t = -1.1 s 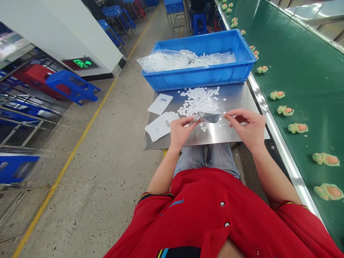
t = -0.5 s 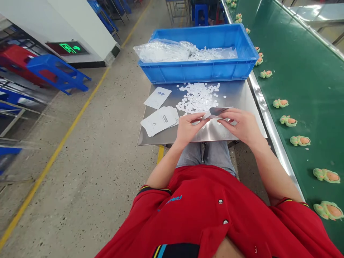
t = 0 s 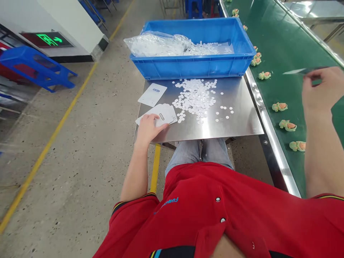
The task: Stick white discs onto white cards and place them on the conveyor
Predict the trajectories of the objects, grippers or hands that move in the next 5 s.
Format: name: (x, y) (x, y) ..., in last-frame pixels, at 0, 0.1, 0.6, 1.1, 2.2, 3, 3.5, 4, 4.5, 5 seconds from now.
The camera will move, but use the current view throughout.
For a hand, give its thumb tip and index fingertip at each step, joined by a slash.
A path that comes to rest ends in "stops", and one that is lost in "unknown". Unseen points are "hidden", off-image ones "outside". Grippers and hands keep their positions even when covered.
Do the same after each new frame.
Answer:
white card pouch: (298, 71) (284, 93) (282, 99) stops
white card pouch: hidden hidden (159, 114) (163, 115) (284, 88) (288, 112) stops
white card pouch: hidden hidden hidden hidden hidden (155, 115) (204, 121) (271, 77) (276, 94) (276, 94)
white card pouch: hidden hidden hidden hidden hidden hidden hidden hidden (157, 114) (150, 107)
left hand: (166, 124)/(160, 119) (166, 125)/(160, 122) (164, 125)/(162, 126) (164, 121)/(162, 121) (171, 125)/(166, 120) (160, 124)/(162, 124) (204, 131)/(202, 129) (169, 122)/(163, 115) (152, 119)/(152, 122) (148, 116)/(150, 120)
right hand: (299, 80)/(294, 82) (284, 93)/(289, 99) (265, 111)/(263, 110) (224, 135)/(224, 127) (287, 96)/(285, 94) (227, 138)/(225, 133) (217, 130)/(210, 128) (284, 79)/(277, 78) (236, 108)/(236, 105) (230, 138)/(227, 135)

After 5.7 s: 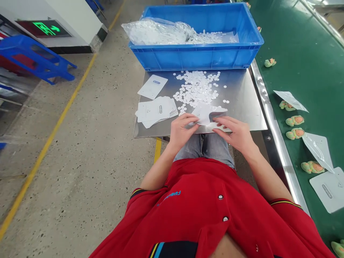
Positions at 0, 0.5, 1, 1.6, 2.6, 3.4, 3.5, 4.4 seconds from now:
white card pouch: (209, 116) (282, 86) (310, 138) stops
white card pouch: hidden hidden (157, 111) (186, 117) (283, 105) stops
white card pouch: hidden hidden hidden hidden (158, 111) (180, 110) (183, 112) hidden
left hand: (200, 124)/(201, 120) (163, 118)/(160, 115) (159, 120)/(160, 116) (181, 121)/(181, 121) (161, 117)/(162, 119) (179, 116)/(178, 114) (183, 118)/(183, 116) (181, 122)/(180, 122)
right hand: (216, 125)/(210, 122) (273, 86)/(274, 93) (220, 134)/(217, 129) (204, 117)/(200, 118) (242, 104)/(242, 102) (207, 113)/(202, 114) (198, 109)/(189, 110) unknown

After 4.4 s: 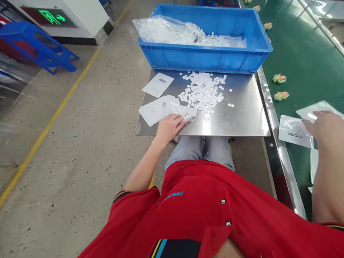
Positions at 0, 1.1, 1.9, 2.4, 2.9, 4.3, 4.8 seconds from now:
white card pouch: (183, 112) (186, 109) (199, 93) (274, 65) (319, 149) stops
white card pouch: hidden hidden hidden hidden (164, 107) (185, 113) (240, 92)
left hand: (184, 122)/(184, 122) (180, 113)/(181, 112) (185, 95)/(187, 96) (188, 107)/(181, 92) (163, 114)/(163, 113) (179, 122)/(178, 119) (190, 122)/(187, 110)

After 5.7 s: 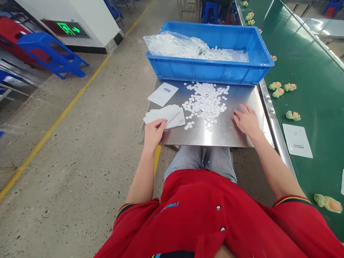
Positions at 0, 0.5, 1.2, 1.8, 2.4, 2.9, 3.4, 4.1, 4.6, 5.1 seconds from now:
white card pouch: (168, 117) (195, 125) (301, 109) (297, 142) stops
white card pouch: hidden hidden hidden (164, 117) (172, 119) (199, 108) (297, 124) stops
white card pouch: hidden hidden hidden hidden hidden hidden (167, 116) (164, 117) (203, 114) (209, 119)
left hand: (166, 121)/(166, 128) (191, 130)/(191, 130) (177, 127)/(175, 120) (169, 124)/(169, 128) (171, 124)/(170, 124) (185, 125)/(180, 115) (170, 123)/(171, 125) (166, 120)/(164, 122) (199, 120)/(197, 120) (208, 121)/(209, 122)
right hand: (233, 116)/(231, 113) (230, 143)/(224, 143) (257, 120)/(249, 118) (201, 115)/(200, 117) (194, 112)/(192, 114) (214, 106)/(208, 106) (268, 107)/(274, 115) (229, 102)/(229, 100) (220, 110)/(217, 110) (214, 120)/(211, 119)

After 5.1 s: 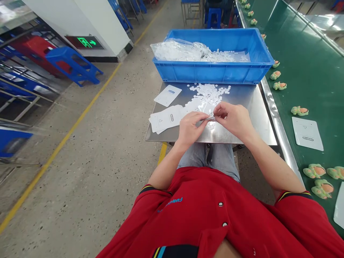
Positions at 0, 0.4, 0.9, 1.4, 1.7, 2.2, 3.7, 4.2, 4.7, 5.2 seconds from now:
white card pouch: (210, 117) (212, 111) (208, 119) (205, 134) (203, 130) (202, 129) (297, 79) (301, 150) stops
white card pouch: hidden hidden hidden hidden hidden hidden hidden (168, 115) (169, 115) (202, 112)
left hand: (209, 119)/(210, 119) (208, 114)/(207, 115) (214, 120)/(215, 118) (210, 114)/(210, 116) (197, 119)/(198, 121) (205, 101)/(207, 102) (180, 126)/(177, 118) (170, 122)/(168, 126) (161, 120)/(162, 124) (200, 121)/(197, 121)
right hand: (215, 117)/(212, 117) (220, 109)/(221, 109) (218, 117)/(216, 119) (220, 113)/(216, 110) (223, 130)/(216, 129) (220, 138)/(214, 138) (305, 94)/(299, 91) (239, 107)/(237, 108) (226, 104)/(226, 103) (225, 101)/(224, 100)

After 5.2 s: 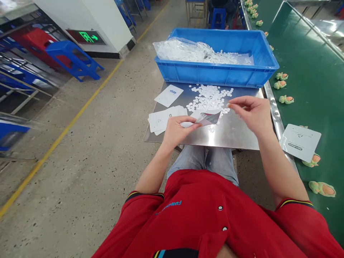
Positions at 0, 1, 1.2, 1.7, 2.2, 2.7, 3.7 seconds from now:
white card pouch: (204, 117) (322, 139) (340, 142) (340, 142) (340, 142) (340, 142) hidden
white card pouch: hidden hidden (170, 116) (169, 116) (199, 115) (298, 73) (303, 126)
left hand: (200, 125)/(197, 124) (172, 125)/(173, 122) (173, 125)/(174, 123) (164, 122)/(167, 123) (193, 120)/(192, 119) (182, 125)/(178, 117) (170, 126)/(169, 130)

